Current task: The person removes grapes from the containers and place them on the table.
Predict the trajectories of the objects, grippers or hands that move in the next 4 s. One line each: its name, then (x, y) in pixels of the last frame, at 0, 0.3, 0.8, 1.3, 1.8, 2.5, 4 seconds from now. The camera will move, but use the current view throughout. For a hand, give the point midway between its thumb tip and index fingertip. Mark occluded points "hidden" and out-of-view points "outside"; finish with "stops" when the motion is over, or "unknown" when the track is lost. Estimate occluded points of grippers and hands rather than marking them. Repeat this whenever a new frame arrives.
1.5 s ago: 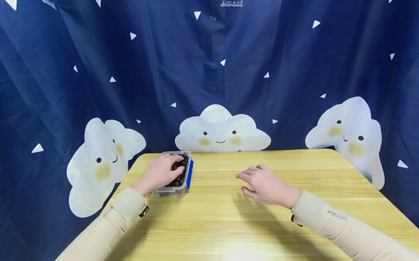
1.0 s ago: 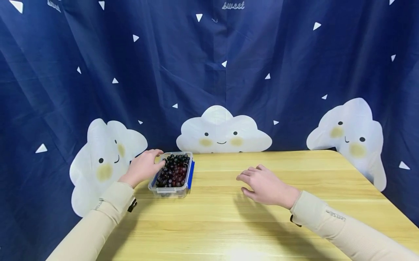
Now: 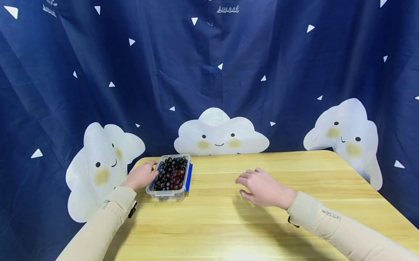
clear plastic container of red grapes with blue clips: (170, 178) (170, 178) (170, 178) (169, 179) (169, 178) (168, 178) (177, 182)
left hand: (155, 167) (155, 168) (154, 168) (154, 168) (155, 168) (155, 168) (163, 171)
right hand: (237, 188) (237, 190) (230, 190) (212, 178) (197, 169) (185, 166) (193, 168)

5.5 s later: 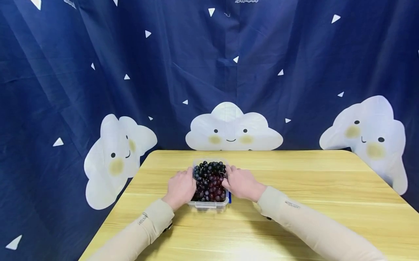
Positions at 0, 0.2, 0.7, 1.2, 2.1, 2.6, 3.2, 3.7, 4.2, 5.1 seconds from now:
clear plastic container of red grapes with blue clips: (210, 186) (212, 187) (216, 189) (219, 193) stops
bunch of black grapes: (211, 167) (214, 168) (217, 170) (219, 173) stops
left hand: (191, 177) (193, 178) (196, 179) (200, 183) (200, 182) (199, 183) (202, 175) stops
right hand: (224, 171) (226, 173) (229, 175) (233, 178) stops

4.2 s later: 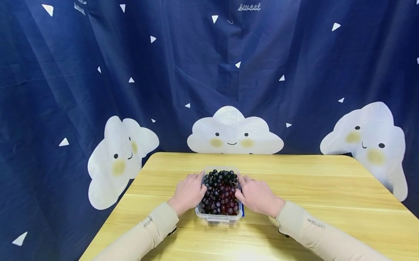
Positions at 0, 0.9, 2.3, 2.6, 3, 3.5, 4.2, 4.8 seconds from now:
right hand: (236, 182) (236, 182) (225, 176) (222, 174) (217, 174) (212, 176) (210, 178) (211, 181)

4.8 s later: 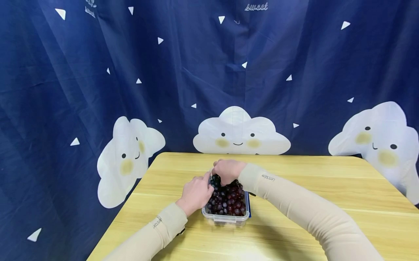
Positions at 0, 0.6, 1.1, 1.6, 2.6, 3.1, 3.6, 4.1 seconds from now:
bunch of black grapes: (225, 183) (224, 184) (225, 185) (225, 184) (229, 175) (232, 171) (233, 165) (235, 161)
right hand: (217, 181) (218, 182) (220, 183) (221, 182) (225, 171) (225, 165) (226, 160) (229, 154)

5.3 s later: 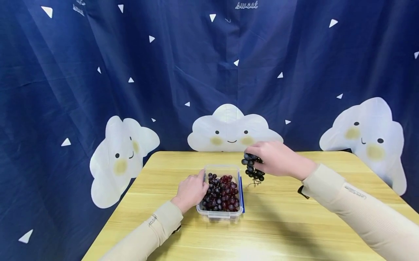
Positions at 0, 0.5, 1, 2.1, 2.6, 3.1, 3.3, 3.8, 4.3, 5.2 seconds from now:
bunch of black grapes: (253, 167) (261, 176) (263, 188) (260, 194) (258, 190) (256, 187) (257, 186) stops
right hand: (250, 162) (259, 171) (260, 182) (255, 184) (253, 181) (250, 178) (250, 176) (251, 173) stops

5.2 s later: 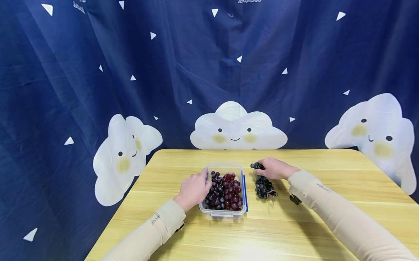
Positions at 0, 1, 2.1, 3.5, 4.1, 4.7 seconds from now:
right hand: (255, 171) (261, 167) (257, 185) (255, 191) (253, 195) (252, 192)

